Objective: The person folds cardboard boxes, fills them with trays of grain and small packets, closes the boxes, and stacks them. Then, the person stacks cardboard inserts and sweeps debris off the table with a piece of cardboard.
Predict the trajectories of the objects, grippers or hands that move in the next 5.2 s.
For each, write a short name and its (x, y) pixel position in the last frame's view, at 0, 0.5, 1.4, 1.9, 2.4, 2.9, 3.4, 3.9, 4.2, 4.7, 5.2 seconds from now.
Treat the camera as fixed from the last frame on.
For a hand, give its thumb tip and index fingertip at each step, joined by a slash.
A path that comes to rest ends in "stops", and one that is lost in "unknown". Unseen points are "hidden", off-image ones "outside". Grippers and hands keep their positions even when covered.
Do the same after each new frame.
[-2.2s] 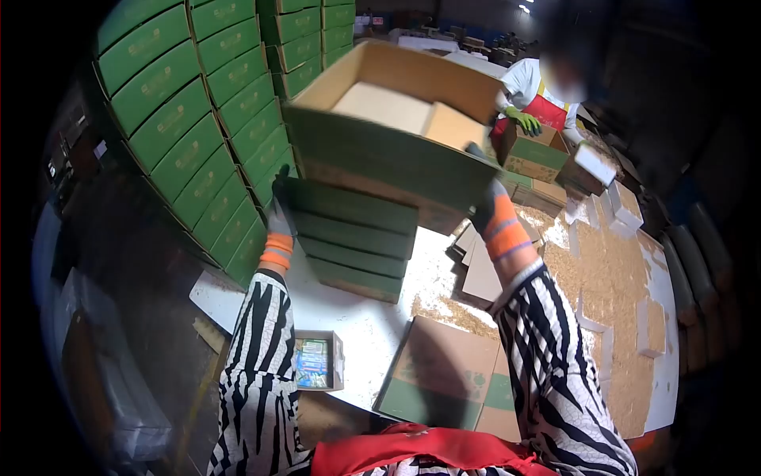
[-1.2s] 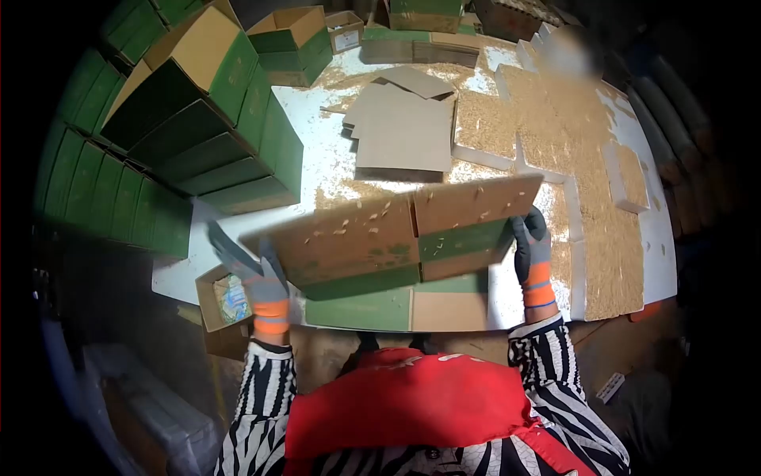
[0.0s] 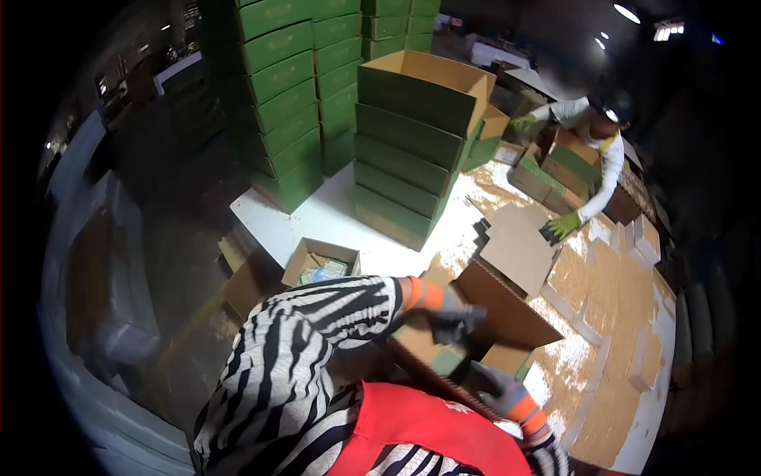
green and brown cardboard box: (476, 339) (489, 335) (492, 341) (493, 318) (498, 326) (551, 334) (489, 347) (494, 342) (503, 345) (448, 314) (506, 331)
white tray of grain: hidden (603, 426) (603, 426) (603, 426) (603, 426) (603, 426) (603, 426) (608, 425) (591, 383) (526, 345) (484, 344)
left hand: (483, 326)/(460, 338) (449, 308)/(452, 289) (465, 338)/(460, 294) (470, 281)/(457, 266) (468, 282)/(464, 247) (522, 292)/(515, 268) (475, 295)/(470, 288) (476, 301)/(475, 285) (490, 297)/(482, 285) (463, 289)/(465, 286) (470, 289)/(469, 270)
right hand: (478, 399)/(475, 370) (506, 373)/(500, 360) (516, 364)/(516, 349) (542, 359)/(527, 356) (541, 334)/(552, 322) (584, 357)/(560, 348) (544, 414)/(571, 393) (598, 446)/(602, 452) (613, 422)/(612, 409) (589, 352)/(593, 329) (551, 335)/(555, 337)

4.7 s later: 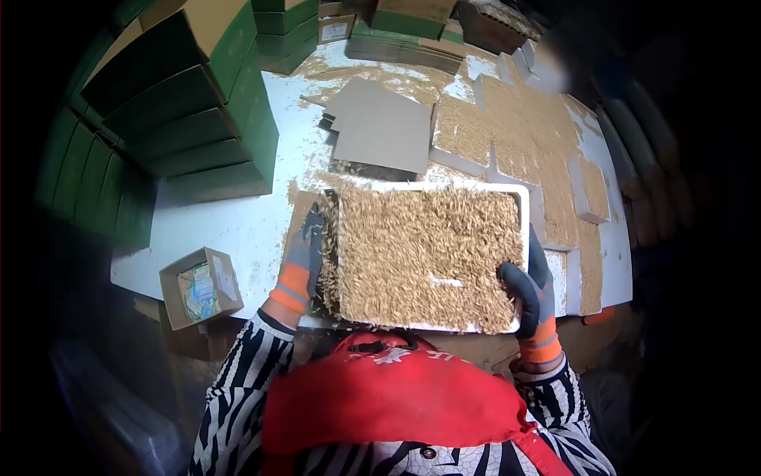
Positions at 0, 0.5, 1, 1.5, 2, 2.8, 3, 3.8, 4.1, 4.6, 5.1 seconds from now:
green and brown cardboard box: (323, 256) (396, 248) (382, 259) (382, 259) (382, 259) (391, 247) (388, 251) outside outside (158, 17) (158, 17)
green and brown cardboard box: (345, 267) (345, 267) (345, 267) (345, 267) (345, 267) (345, 267) (345, 267) (345, 267) (345, 267) (345, 267) (399, 240)
white tray of grain: (428, 258) (391, 255) (391, 255) (391, 255) (391, 255) hidden hidden hidden hidden hidden hidden
cardboard insert sheet: (384, 134) (384, 134) (376, 122) (464, 115) (393, 187) (383, 255) (385, 257) outside hidden hidden hidden
left hand: (320, 223)/(324, 213) (322, 224)/(311, 200) (194, 278)/(186, 280) (175, 283)/(175, 283) (332, 257)/(340, 233) (316, 252)/(315, 222) (316, 254)/(318, 240) (75, 133)/(81, 121) (105, 113)/(109, 105) (219, 202)/(203, 184) (268, 222)/(239, 191)
right hand: (515, 269)/(512, 221) (454, 237)/(463, 233) (409, 153)/(391, 132) (492, 174)/(486, 155) (457, 245)/(426, 213) (375, 284)/(350, 252) (487, 227)/(486, 196) (462, 9)/(409, 1) outside (405, 173)/(419, 162) (489, 231)/(491, 220)

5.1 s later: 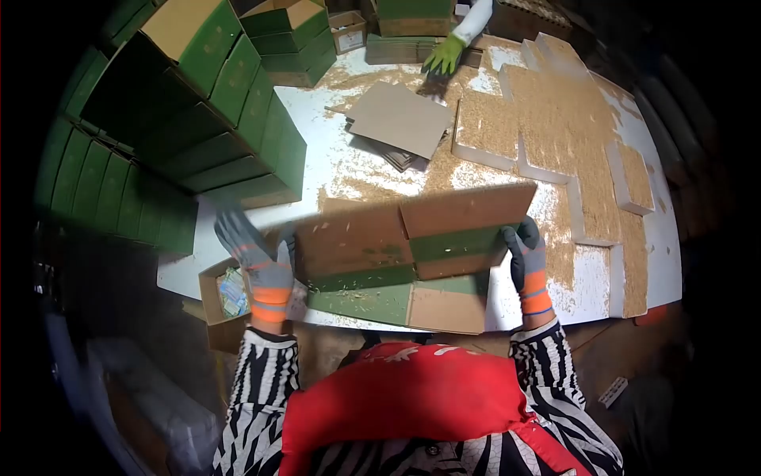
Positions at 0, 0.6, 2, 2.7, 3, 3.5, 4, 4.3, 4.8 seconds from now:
green and brown cardboard box: (398, 242) (373, 289) (424, 244) (392, 254) (396, 250) (406, 241) (388, 244) (398, 235) (394, 235)
white tray of grain: (594, 208) (594, 208) (594, 208) (592, 214) (595, 211) (554, 205) (395, 241) stops
left hand: (275, 230)/(244, 205) (317, 253)/(324, 231) (306, 247)/(306, 210) (326, 228)/(321, 221) (332, 222)/(325, 212) (357, 209)/(340, 194) (323, 207)/(336, 208) (322, 215)/(321, 206) (223, 296)/(215, 298)
right hand: (505, 229)/(508, 216) (437, 329)/(436, 294) (488, 234)/(490, 206) (601, 223)/(598, 233) (598, 227)/(608, 241) (594, 263)/(601, 243) (442, 260)/(458, 224) (450, 233)/(470, 221) (408, 143)/(405, 117)

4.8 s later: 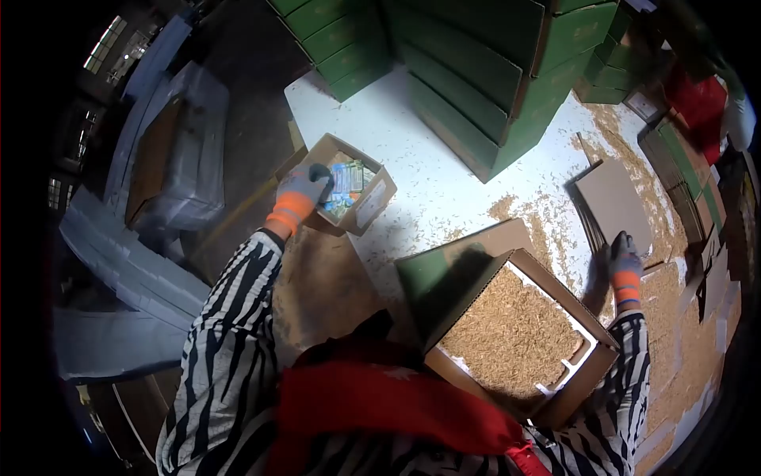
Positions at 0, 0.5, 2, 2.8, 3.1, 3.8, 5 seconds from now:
green and brown cardboard box: (452, 274) (452, 274) (452, 274) (452, 274) (452, 274) (452, 274) (495, 314)
cardboard insert sheet: (616, 205) (664, 249) (653, 375) (527, 358) (512, 335) hidden hidden
small printed packet: hidden (339, 174) (381, 161) hidden hidden hidden hidden
left hand: (327, 180)/(319, 171) (342, 178)/(338, 174) (356, 172)/(368, 161) (478, 328)/(479, 283) (489, 349)/(482, 288) outside (452, 268)/(428, 235)
right hand: (603, 253)/(624, 233) (659, 310)/(660, 300) (603, 444)/(620, 431) (589, 398)/(601, 371) (552, 390)/(561, 368) unknown

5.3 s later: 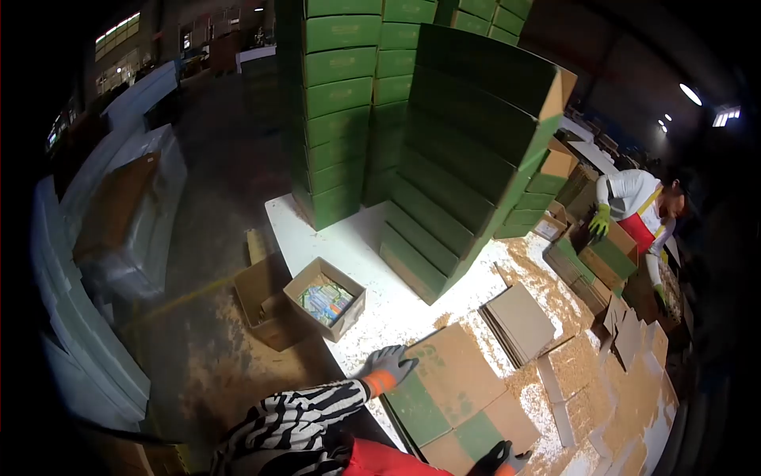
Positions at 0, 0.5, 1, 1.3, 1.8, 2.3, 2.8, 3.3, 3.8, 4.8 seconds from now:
green and brown cardboard box: (458, 402) (491, 467) (500, 424) (468, 395) (447, 386) (442, 393) (479, 400) (456, 401) (438, 395) (458, 398)
white tray of grain: hidden hidden hidden hidden hidden hidden (609, 416) (594, 411) (601, 407) (475, 395)
left hand: (416, 363)/(403, 347) (476, 378)/(475, 373) (507, 344)/(500, 327) (483, 348)/(478, 336) (483, 346)/(469, 376) (436, 351)/(421, 322) (425, 320)/(436, 349) (452, 357)/(451, 333) (435, 350)/(425, 332) (449, 339)/(452, 342)
right hand: (500, 450)/(511, 447) (555, 444)/(598, 431) (494, 468)/(529, 460) (461, 440)/(478, 433) (471, 424)/(505, 398) (495, 420)/(493, 404) (473, 463)/(486, 452) (559, 419)/(571, 422) (586, 414)/(585, 424) (498, 424)/(521, 413)

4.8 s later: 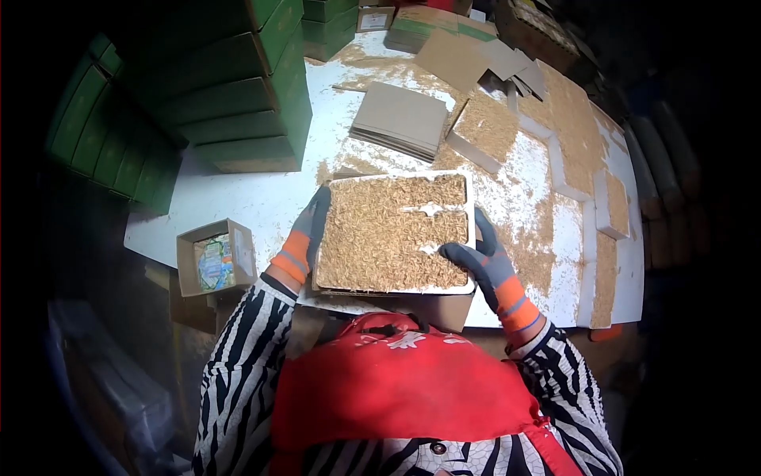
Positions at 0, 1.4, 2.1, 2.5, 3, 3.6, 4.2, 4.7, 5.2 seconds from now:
green and brown cardboard box: (386, 244) (400, 244) (400, 244) (400, 244) (405, 244) (443, 172) hidden hidden hidden
green and brown cardboard box: (479, 249) (479, 249) (479, 249) (479, 249) (479, 249) (479, 249) (479, 249) (479, 249) (411, 243)
cardboard insert sheet: (401, 117) (393, 118) (398, 133) (416, 131) (399, 247) (442, 189) hidden hidden hidden
small printed packet: hidden hidden (206, 258) (362, 250) hidden hidden hidden hidden hidden
left hand: (326, 194)/(336, 191) (198, 272)/(192, 258) (205, 262)/(201, 265) (335, 250)/(343, 219) (345, 261)/(330, 231) (342, 190)/(327, 160) unknown
right hand: (447, 249)/(465, 215) (408, 146)/(399, 128) (419, 157)/(405, 137) (459, 180)/(435, 150) (493, 226)/(486, 204) (509, 194)/(486, 180) unknown

